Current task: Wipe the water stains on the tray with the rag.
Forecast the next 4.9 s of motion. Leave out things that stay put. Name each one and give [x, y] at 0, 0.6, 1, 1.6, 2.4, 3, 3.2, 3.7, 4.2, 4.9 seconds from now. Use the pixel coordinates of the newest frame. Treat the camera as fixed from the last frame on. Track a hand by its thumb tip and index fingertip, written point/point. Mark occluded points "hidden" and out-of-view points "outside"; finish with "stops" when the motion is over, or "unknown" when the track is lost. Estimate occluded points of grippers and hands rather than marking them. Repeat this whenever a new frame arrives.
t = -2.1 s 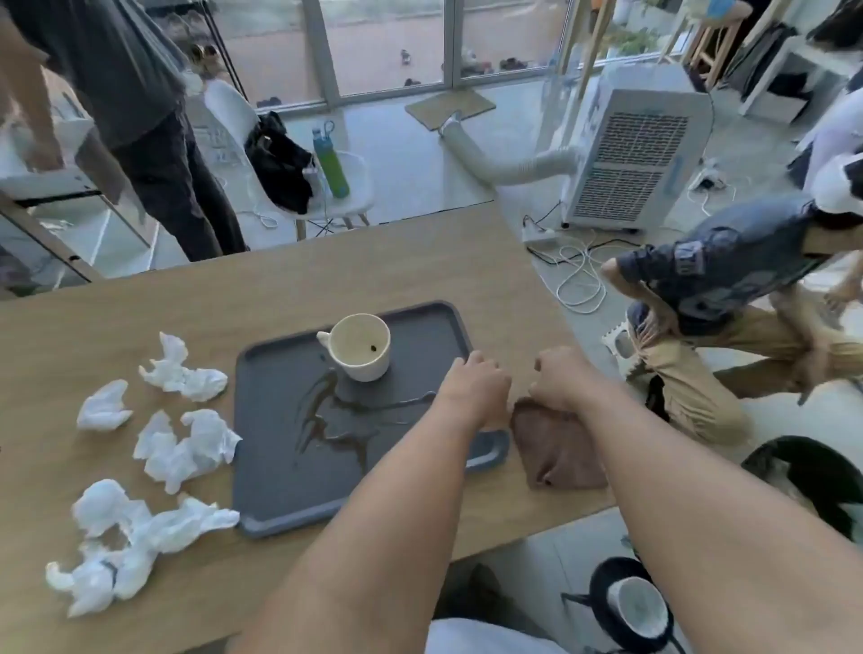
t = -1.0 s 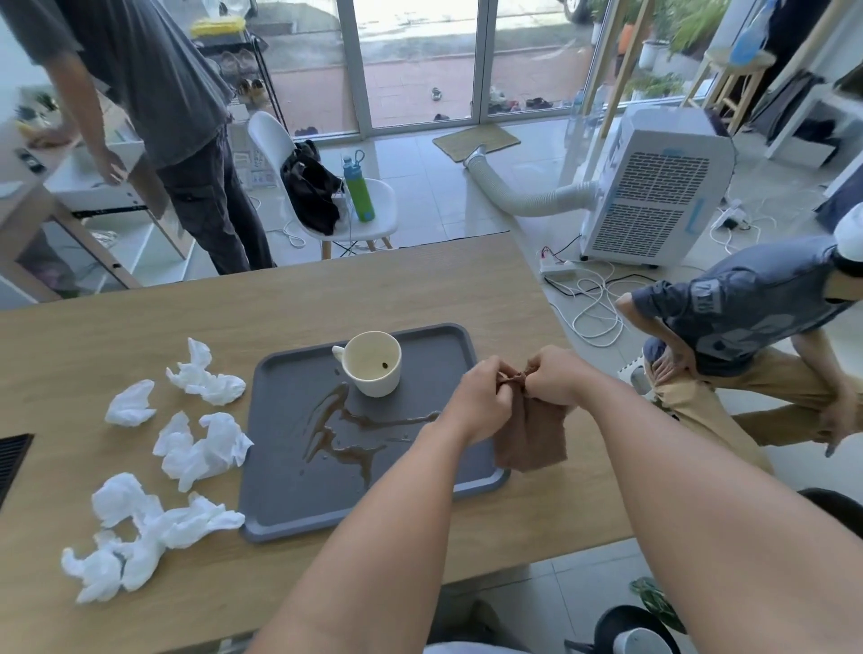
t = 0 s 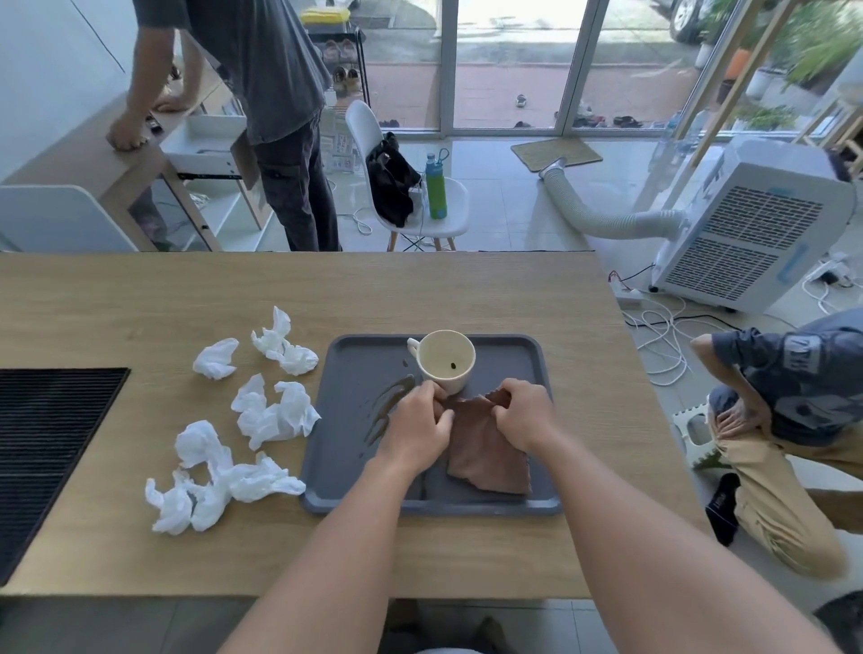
brown rag: [487, 445] [483, 432] [483, 433] [480, 431] [445, 427] [426, 432] [401, 420] [380, 385] [381, 389] [379, 381]
left hand: [449, 411]/[444, 401] [336, 417]/[335, 382] [338, 417]/[331, 385] [336, 419]/[328, 389] [333, 424]/[330, 391] [330, 427]/[330, 392] stops
right hand: [498, 406]/[497, 404] [464, 444]/[477, 401] [463, 446]/[476, 402] [460, 444]/[472, 402] [420, 455]/[421, 411] [400, 468]/[389, 424] [381, 451]/[366, 415] [354, 404]/[355, 368] [378, 424]/[373, 393] [377, 402]/[388, 361]

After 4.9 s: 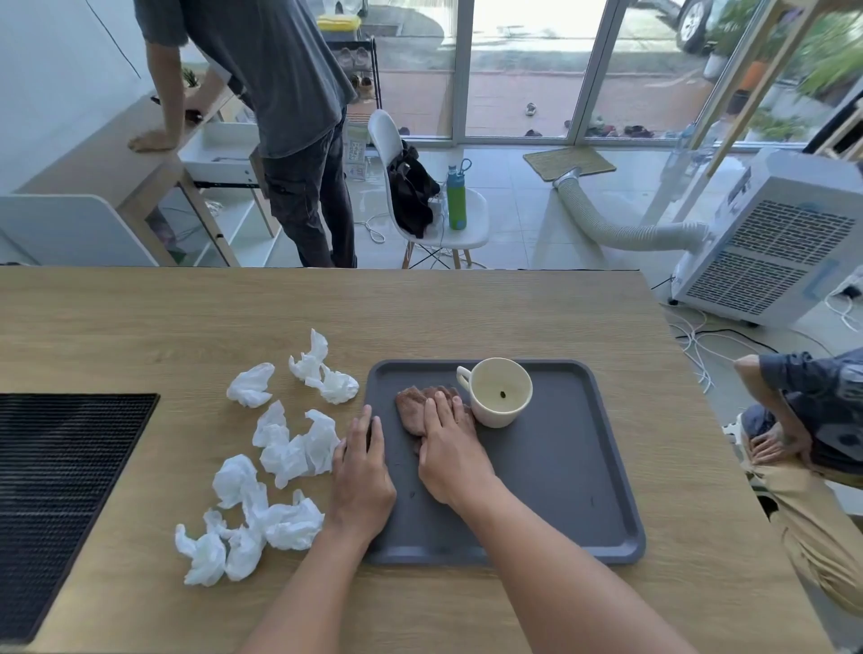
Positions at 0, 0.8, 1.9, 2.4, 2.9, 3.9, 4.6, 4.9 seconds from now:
brown rag: [430, 414] [430, 406] [441, 414] [427, 442] [413, 438] [434, 421] [441, 432] [446, 421]
left hand: [370, 463]/[372, 423] [368, 465]/[371, 421] [364, 466]/[372, 420] [362, 459]/[372, 414] [380, 442]/[372, 411] stops
right hand: [427, 436]/[436, 391] [419, 430]/[429, 388] [431, 431]/[454, 391] [427, 462]/[431, 416] [400, 464]/[391, 420] [438, 439]/[444, 398] [449, 449]/[445, 411] [431, 458]/[428, 412]

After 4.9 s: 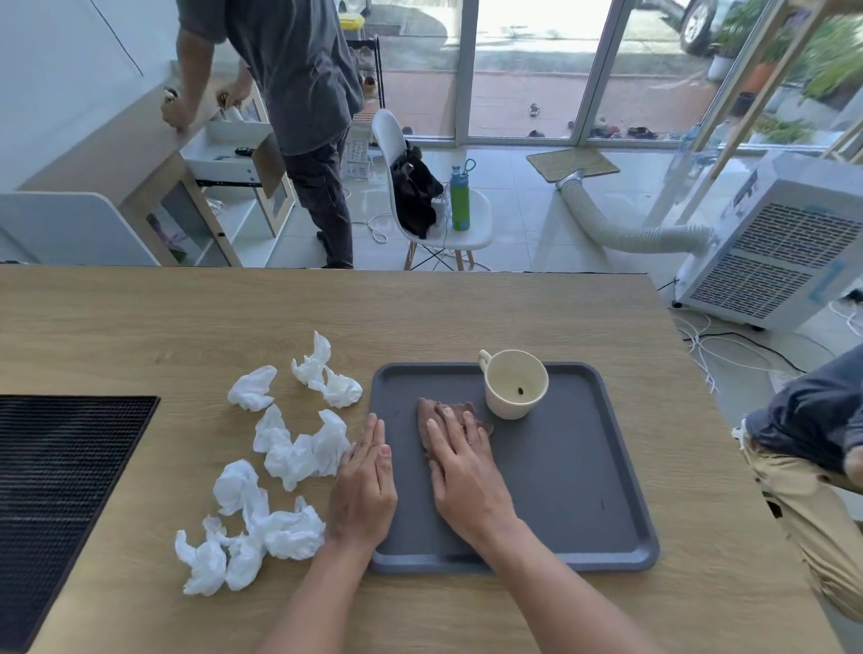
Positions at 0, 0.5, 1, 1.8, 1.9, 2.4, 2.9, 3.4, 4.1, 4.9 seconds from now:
brown rag: [450, 427] [443, 406] [444, 415] [420, 405] [398, 420] [457, 404] [441, 432] [439, 389] [503, 453] [576, 465]
right hand: [435, 465]/[433, 418] [425, 429]/[436, 385] [444, 437]/[442, 397] [419, 428]/[413, 389] [390, 444]/[385, 410] [464, 421]/[460, 385] [456, 461]/[441, 418] [441, 418]/[436, 376] [517, 486]/[506, 443] [589, 505]/[585, 457]

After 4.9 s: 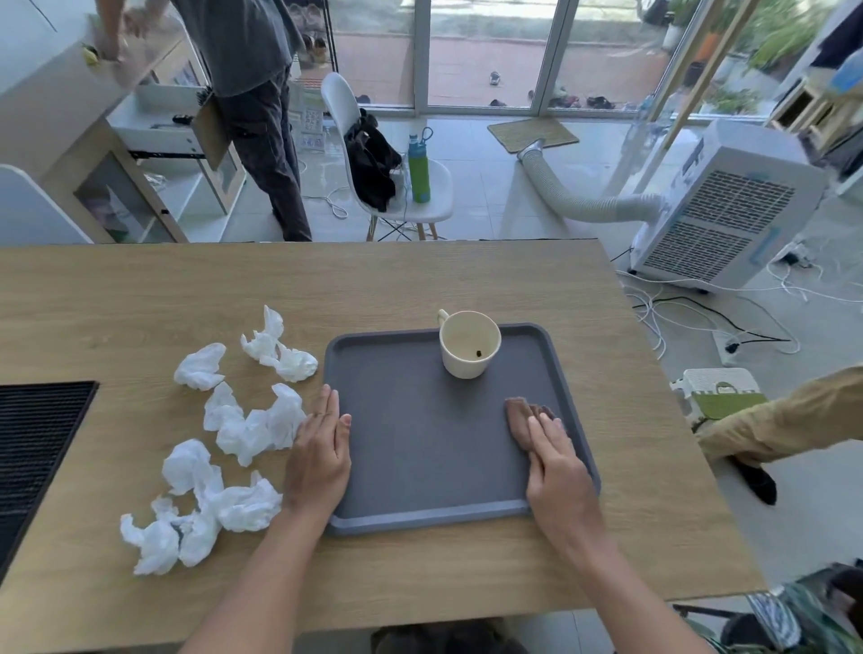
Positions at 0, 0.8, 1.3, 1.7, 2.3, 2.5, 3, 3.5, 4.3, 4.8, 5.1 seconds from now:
brown rag: [527, 422] [525, 400] [385, 446] [373, 377] [417, 369] [392, 359] [391, 365] [371, 382] [358, 383] [378, 362] [389, 420]
left hand: [345, 418]/[334, 391] [344, 419]/[335, 392] [341, 416]/[336, 391] [338, 417]/[334, 390] [334, 417]/[331, 392] [333, 415]/[330, 389] [332, 415]/[331, 388] [336, 416]/[332, 385] [328, 429]/[322, 391] [325, 430]/[322, 390] [319, 434]/[320, 392]
right hand: [540, 458]/[535, 414] [539, 432]/[538, 393] [403, 478]/[383, 445] [385, 395]/[372, 358] [427, 393]/[420, 355] [404, 385]/[390, 349] [405, 388]/[389, 359] [386, 393]/[374, 375] [366, 408]/[343, 386] [383, 388]/[364, 362] [412, 440]/[391, 427]

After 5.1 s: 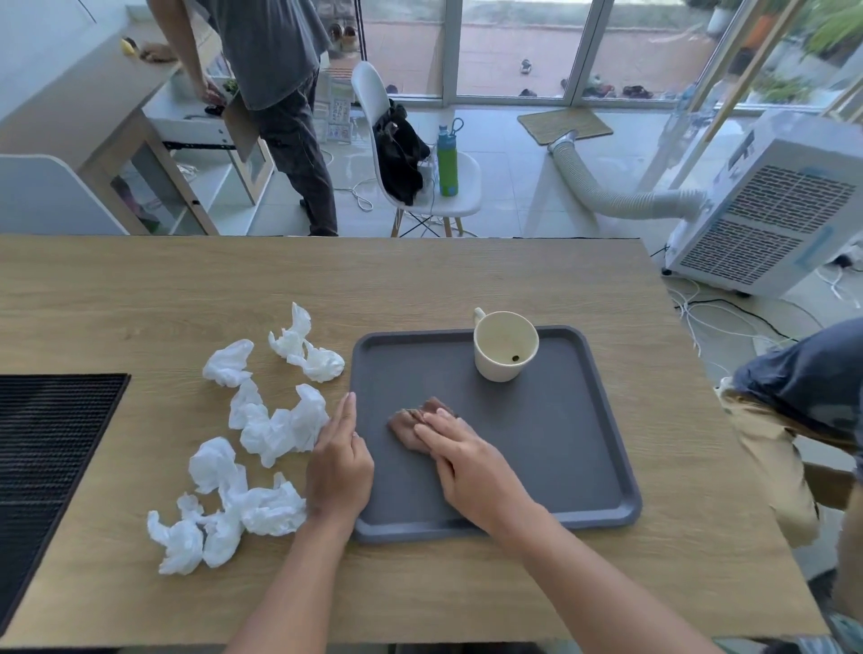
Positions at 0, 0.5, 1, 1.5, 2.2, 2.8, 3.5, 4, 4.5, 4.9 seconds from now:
brown rag: [419, 425] [411, 456] [434, 382] [431, 434] [435, 437] [450, 440] [458, 436] [489, 447] [616, 465] [664, 495]
left hand: [348, 435]/[349, 392] [346, 438]/[348, 395] [349, 435]/[353, 392] [349, 437]/[352, 395] [377, 432]/[371, 395] [423, 409]/[425, 407] [454, 419]/[446, 409] [492, 438]/[473, 410] [645, 462]/[619, 431] [706, 498]/[684, 465]
right hand: [443, 447]/[421, 432] [441, 495]/[415, 467] [444, 403]/[429, 375] [450, 459]/[431, 435] [432, 417]/[440, 404] [458, 408]/[458, 417] [471, 415]/[474, 393] [509, 420]/[509, 414] [659, 442]/[660, 437] [711, 476]/[711, 468]

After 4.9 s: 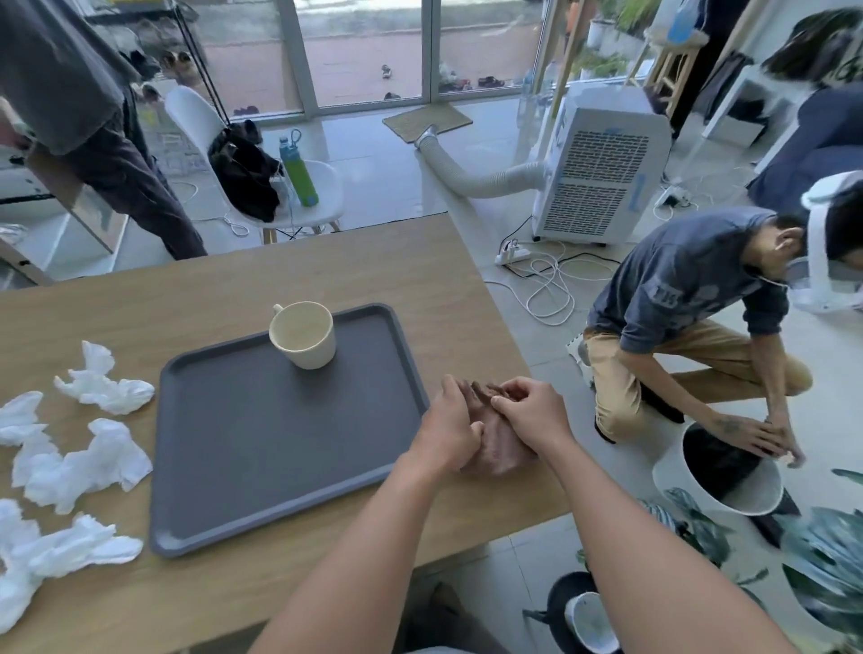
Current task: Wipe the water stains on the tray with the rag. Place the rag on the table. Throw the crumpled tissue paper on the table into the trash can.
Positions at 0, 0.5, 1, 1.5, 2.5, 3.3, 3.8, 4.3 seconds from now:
brown rag: [494, 432] [488, 432] [525, 408] stops
gray plastic tray: [290, 423] [290, 423] [290, 423] [289, 418] [293, 367] [296, 341] stops
cream mug: [303, 334] [303, 334] [303, 334] [306, 335] [307, 296] [308, 274] stops
left hand: [481, 421]/[462, 398] [464, 411]/[450, 389] [250, 412]/[232, 395] [183, 449]/[159, 423] [187, 389]/[171, 367] [194, 363]/[177, 341] [190, 361]/[166, 341] [119, 375]/[112, 364]
right hand: [494, 402]/[494, 395] [497, 398]/[506, 393] [412, 380]/[421, 372] [411, 384]/[411, 386] [400, 342]/[401, 348] [393, 318]/[395, 322] [394, 322]/[399, 322] [329, 330]/[334, 319]

